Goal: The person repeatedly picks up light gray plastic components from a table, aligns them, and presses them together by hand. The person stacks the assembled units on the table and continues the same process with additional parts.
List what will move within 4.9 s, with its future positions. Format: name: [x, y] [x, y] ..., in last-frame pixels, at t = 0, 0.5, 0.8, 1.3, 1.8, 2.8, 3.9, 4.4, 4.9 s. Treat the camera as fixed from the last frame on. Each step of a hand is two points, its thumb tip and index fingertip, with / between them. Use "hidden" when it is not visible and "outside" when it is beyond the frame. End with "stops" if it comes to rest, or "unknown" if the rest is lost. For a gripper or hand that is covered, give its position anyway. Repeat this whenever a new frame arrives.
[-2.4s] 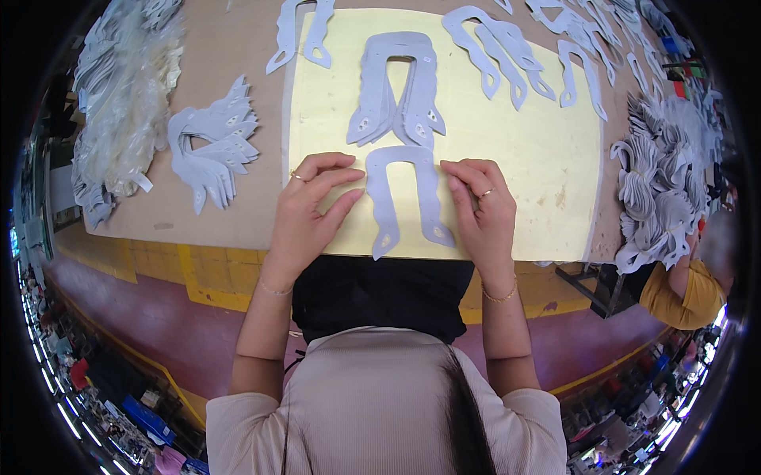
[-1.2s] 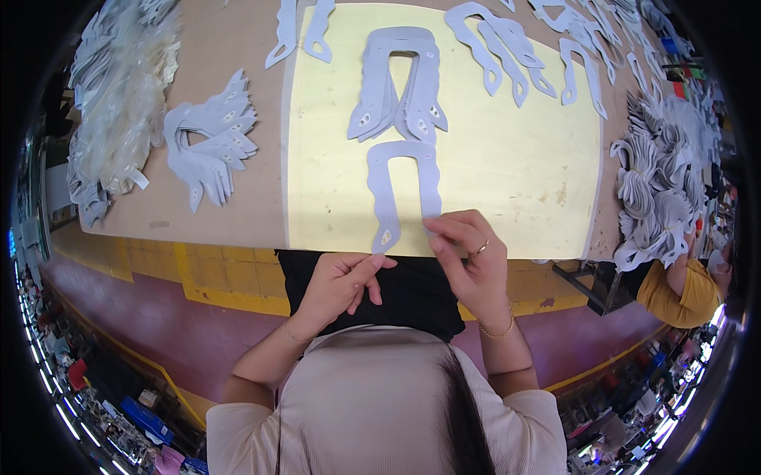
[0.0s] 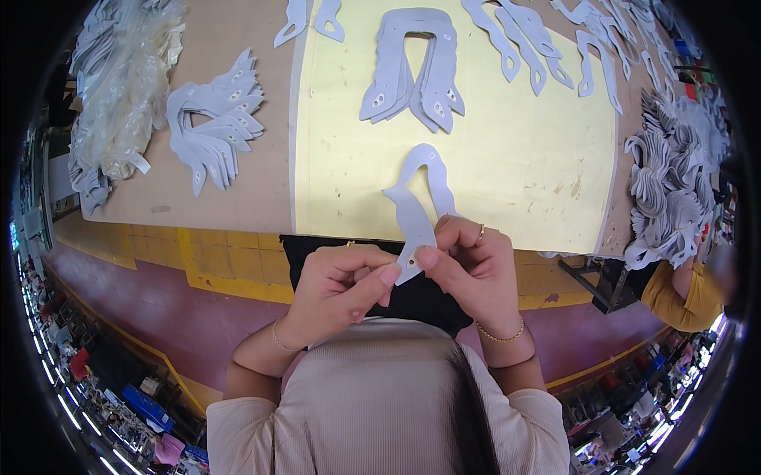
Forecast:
light gray U-shaped piece: [411, 214] [404, 211] [387, 169] [416, 128] [410, 28] [416, 29] stops
light gray U-shaped piece: hidden hidden hidden hidden hidden [190, 106] [191, 110] [198, 160] [408, 172]
left hand: [392, 270]/[403, 270] [390, 255]/[398, 253] [386, 212]/[395, 187] [392, 164]/[399, 147] [389, 50]/[377, 32] [412, 42]/[406, 11] [194, 121]/[180, 120] [212, 154]/[205, 146] [393, 178]/[388, 165]
right hand: [416, 250]/[428, 263] [406, 253]/[417, 263] [396, 259]/[404, 239] [442, 135]/[445, 129] [432, 34]/[444, 27] [434, 29]/[434, 14] [447, 104]/[442, 67] [415, 153]/[402, 92] [434, 180]/[436, 170]

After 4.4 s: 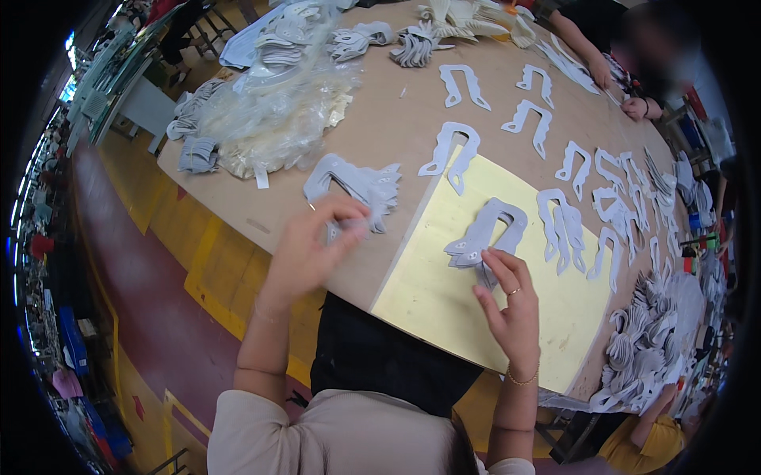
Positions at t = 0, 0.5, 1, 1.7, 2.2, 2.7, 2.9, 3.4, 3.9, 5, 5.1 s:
light gray U-shaped piece: [346, 226] [462, 303] [465, 290] [467, 290] [508, 210] stops
light gray U-shaped piece: [321, 173] [321, 173] [321, 173] [321, 173] [321, 173] [311, 165] [313, 164] [311, 171] [432, 339] [473, 276] [473, 275]
left hand: [360, 230]/[355, 219] [451, 304]/[451, 294] [450, 286]/[451, 273] [445, 283]/[448, 275] [492, 201]/[493, 188] [313, 166]/[297, 152] [318, 174]/[302, 160] [318, 175]/[301, 164] [425, 328]/[444, 311] [461, 263]/[460, 255] [460, 262]/[459, 254]
right hand: [475, 293]/[486, 254] [475, 314]/[478, 308] [480, 302]/[481, 294] [480, 301]/[478, 292] [515, 223]/[515, 218] [517, 216]/[519, 206] [518, 217]/[519, 209] [521, 219]/[521, 209] [447, 334]/[454, 305] [485, 290]/[486, 286] [484, 290]/[485, 285]

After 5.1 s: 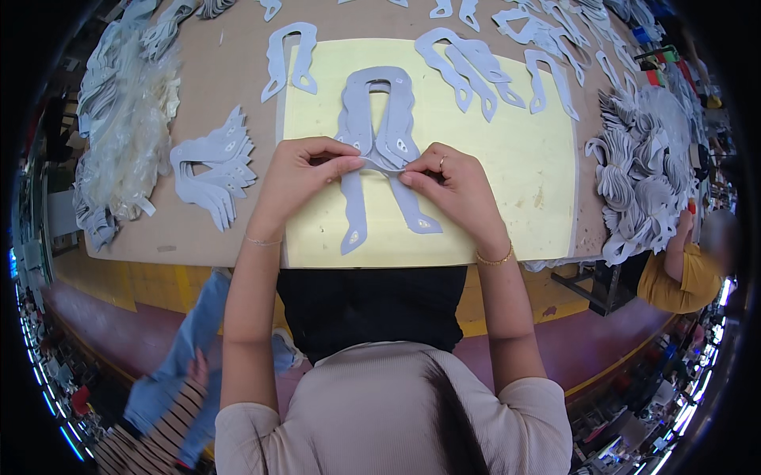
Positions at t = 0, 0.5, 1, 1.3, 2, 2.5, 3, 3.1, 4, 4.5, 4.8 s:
light gray U-shaped piece: [382, 169] [381, 170] [383, 170] [378, 173] [386, 177] [400, 203] [430, 226] [432, 226] [418, 216] [419, 216] [424, 216]
left hand: [358, 163]/[355, 155] [361, 161]/[360, 153] [360, 159]/[357, 151] [356, 163]/[353, 155] [379, 232]/[391, 212] [408, 243]/[418, 217] [425, 243]/[420, 238] [424, 241]/[419, 237] [427, 223]/[413, 230] [423, 222]/[424, 218] [427, 230]/[430, 220]
right hand: [405, 179]/[406, 173] [400, 181]/[405, 175] [402, 181]/[405, 175] [401, 185]/[403, 178] [441, 228]/[449, 209] [426, 245]/[431, 222] [453, 204]/[463, 165] [457, 201]/[463, 160] [439, 204]/[445, 197] [429, 230]/[445, 223] [440, 212]/[453, 204]

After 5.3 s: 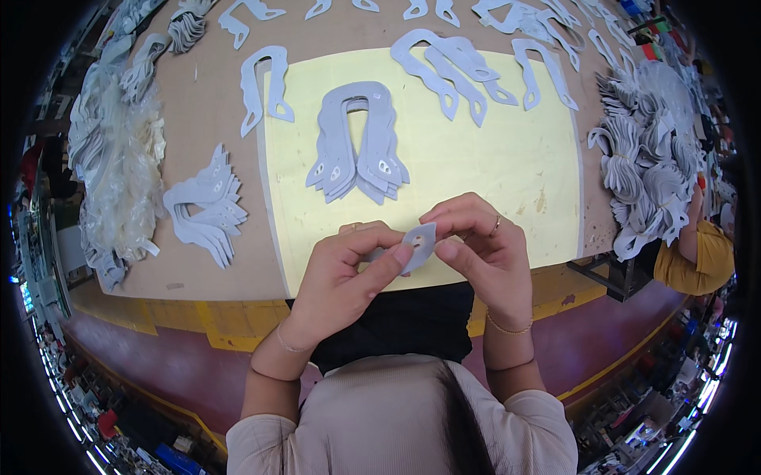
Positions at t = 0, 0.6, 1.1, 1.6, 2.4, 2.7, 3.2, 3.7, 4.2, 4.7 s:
left hand: [405, 250]/[408, 257] [402, 244]/[407, 253] [398, 252]/[402, 249] [405, 256]/[404, 251] [409, 254]/[404, 250] [409, 253]/[405, 252] [411, 256]/[407, 256] [410, 264]/[408, 261] stops
right hand: [433, 244]/[428, 228] [430, 244]/[425, 235] [428, 248]/[437, 234] [421, 260]/[429, 251] [425, 256]/[427, 243] [421, 264]/[425, 249] [421, 267]/[426, 250] [422, 265]/[423, 254] [421, 265]/[424, 254] [422, 267]/[428, 259]

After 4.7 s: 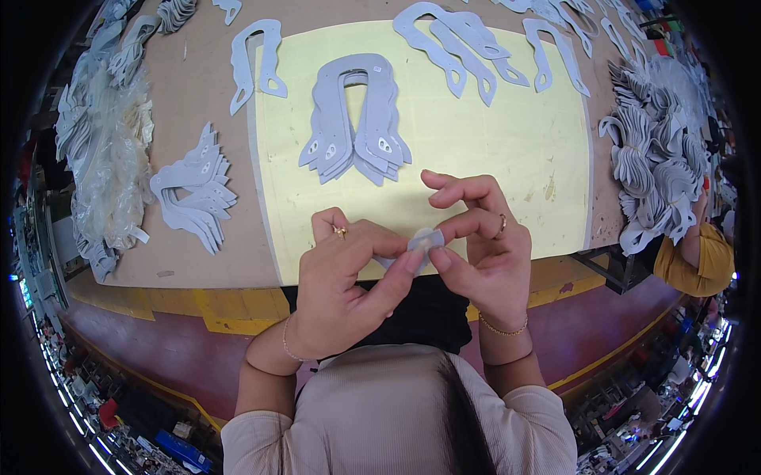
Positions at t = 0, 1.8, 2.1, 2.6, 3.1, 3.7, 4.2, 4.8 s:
light gray U-shaped piece: [422, 246] [419, 263] [420, 262] [417, 257] [421, 259] [425, 264] [425, 267] [419, 269]
left hand: [413, 257]/[409, 255] [411, 268]/[403, 271] [413, 267]/[405, 273] [411, 264]/[403, 267] [416, 267]/[404, 273] [415, 275]/[407, 275] [414, 271]/[412, 264] [410, 265]/[406, 262]
right hand: [424, 257]/[431, 248] [433, 263]/[425, 253] [431, 266]/[429, 259] [429, 255]/[426, 254] [429, 258]/[429, 258] [432, 260]/[433, 259] [434, 257]/[444, 265] [430, 266]/[441, 271]

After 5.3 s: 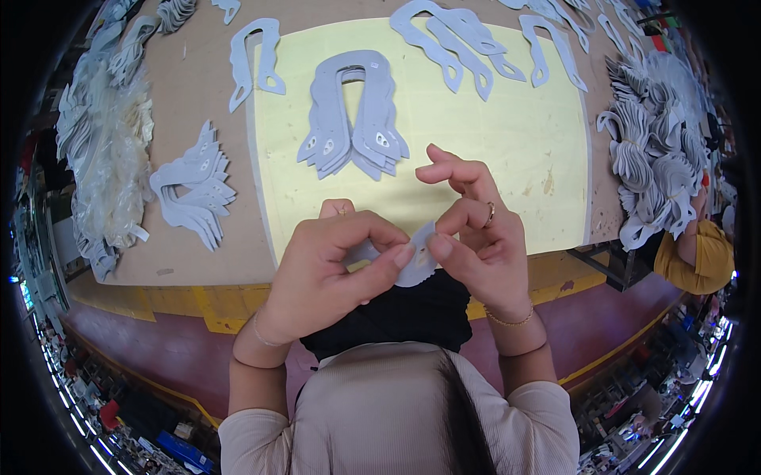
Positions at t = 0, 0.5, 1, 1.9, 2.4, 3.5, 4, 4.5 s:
light gray U-shaped piece: [416, 256] [417, 254] [413, 248] [402, 207] [427, 234] [359, 63] stops
light gray U-shaped piece: hidden hidden [159, 189] [159, 189] [159, 189] [167, 173] [164, 193] [340, 340]
left hand: [405, 256]/[400, 253] [403, 248]/[401, 245] [401, 238]/[404, 229] [338, 219]/[333, 201] [405, 239]/[402, 228] [176, 174]/[166, 169] [175, 196]/[168, 198] [318, 344]/[319, 327]
right hand: [422, 249]/[432, 253] [420, 241]/[426, 241] [424, 246]/[429, 248] [512, 234]/[524, 245] [433, 251]/[432, 201] unknown

